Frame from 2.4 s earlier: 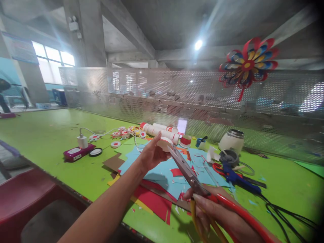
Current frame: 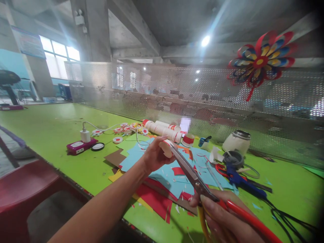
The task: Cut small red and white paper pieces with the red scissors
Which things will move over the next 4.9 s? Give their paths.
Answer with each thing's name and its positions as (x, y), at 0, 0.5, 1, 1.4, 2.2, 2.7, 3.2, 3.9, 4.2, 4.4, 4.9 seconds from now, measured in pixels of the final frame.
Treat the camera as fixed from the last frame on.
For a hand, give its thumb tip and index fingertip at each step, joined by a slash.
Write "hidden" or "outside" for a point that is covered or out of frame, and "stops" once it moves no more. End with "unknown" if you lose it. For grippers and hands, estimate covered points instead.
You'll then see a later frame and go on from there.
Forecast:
red and yellow handled scissors: (204, 193) (203, 192) (204, 192) (204, 191) (208, 187) (206, 191) stops
right hand: (201, 198)/(192, 202) (196, 196)/(204, 221) (199, 196)/(207, 220) (197, 192)/(202, 213) (203, 190)/(209, 210) (206, 194)/(194, 202) (203, 194)/(188, 199) unknown

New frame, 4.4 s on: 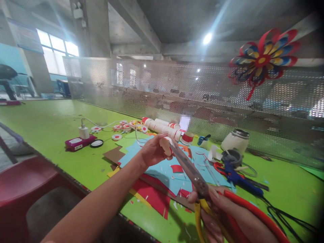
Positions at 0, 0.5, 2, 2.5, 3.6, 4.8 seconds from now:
right hand: (206, 188)/(188, 196) (205, 189)/(189, 195) (199, 192)/(191, 201) (199, 189)/(191, 201) (196, 191)/(201, 215) (195, 188)/(195, 206)

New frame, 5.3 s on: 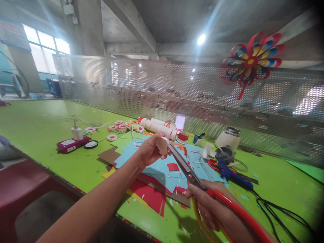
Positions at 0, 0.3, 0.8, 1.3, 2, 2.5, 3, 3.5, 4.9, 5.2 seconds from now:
red and yellow handled scissors: (197, 184) (195, 182) (196, 182) (196, 183) (196, 182) (196, 181) (205, 182) (208, 169) (211, 171) (211, 170)
small round white and red paper piece: (162, 146) (162, 145) (162, 146) (162, 146) (163, 147) (163, 146) (162, 145) (175, 164) (174, 168) (178, 173)
left hand: (165, 135)/(167, 144) (165, 134)/(167, 143) (165, 136)/(167, 144) (166, 136)/(168, 143) (166, 137)/(168, 144) (167, 137)/(168, 144) (164, 135)/(166, 141) (182, 150)/(186, 161) (183, 156)/(185, 168) (188, 162)/(189, 172)
right hand: (191, 185)/(195, 209) (191, 186)/(196, 208) (193, 188)/(193, 205) (190, 185)/(193, 204) (192, 186)/(187, 199) (192, 182)/(193, 205) (201, 186)/(203, 208) (198, 172)/(194, 163) (200, 173)/(199, 166) (198, 172)/(198, 161)

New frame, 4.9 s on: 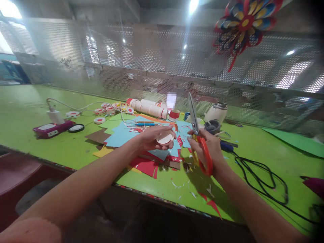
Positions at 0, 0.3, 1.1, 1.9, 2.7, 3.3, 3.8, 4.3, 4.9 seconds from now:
red and yellow handled scissors: (198, 138) (198, 136) (194, 137) (197, 136) (192, 139) (187, 143) (183, 145) (185, 143) (190, 141)
small round white and red paper piece: (165, 139) (169, 143) (181, 142) (184, 137) (168, 118) (163, 116) (160, 116) (165, 113) (165, 106)
left hand: (173, 127)/(175, 138) (178, 132)/(179, 141) (179, 137)/(185, 137) (184, 140)/(188, 129) (164, 111)/(170, 116) (159, 110)/(163, 113) (158, 110)/(163, 110) (162, 109)/(166, 104) (163, 108)/(164, 95)
right hand: (189, 140)/(188, 135) (187, 139)/(187, 130) (187, 141)/(184, 131) (190, 140)/(188, 128) (183, 139)/(182, 138) (179, 143)/(178, 141) (183, 147)/(180, 146) (181, 144)/(179, 141) (184, 142)/(182, 138)

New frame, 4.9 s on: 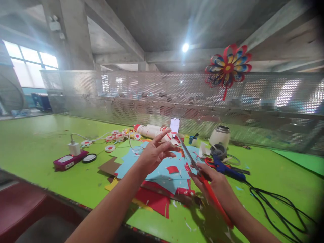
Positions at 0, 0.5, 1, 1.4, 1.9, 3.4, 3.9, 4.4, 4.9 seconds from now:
red and yellow handled scissors: (198, 173) (207, 175) (210, 179) (208, 180) (208, 177) (207, 177) (208, 178) stops
left hand: (171, 143)/(171, 129) (173, 144)/(170, 128) (176, 147)/(173, 131) (179, 148)/(174, 131) (175, 144)/(176, 134) (174, 143)/(174, 137) (176, 146)/(174, 138) (178, 146)/(178, 139) (179, 145)/(179, 136)
right hand: (193, 174)/(191, 168) (202, 179)/(198, 174) (206, 187)/(203, 174) (208, 189)/(204, 175) (210, 185)/(207, 172) (219, 183)/(208, 171) stops

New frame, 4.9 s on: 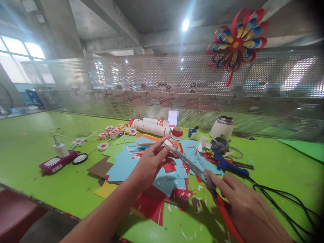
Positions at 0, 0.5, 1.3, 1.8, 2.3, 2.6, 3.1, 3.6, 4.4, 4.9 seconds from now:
right hand: (221, 190)/(208, 173) (217, 192)/(209, 172) (218, 195)/(209, 175) (219, 198)/(208, 177) (218, 197)/(208, 177) (220, 197)/(209, 176) stops

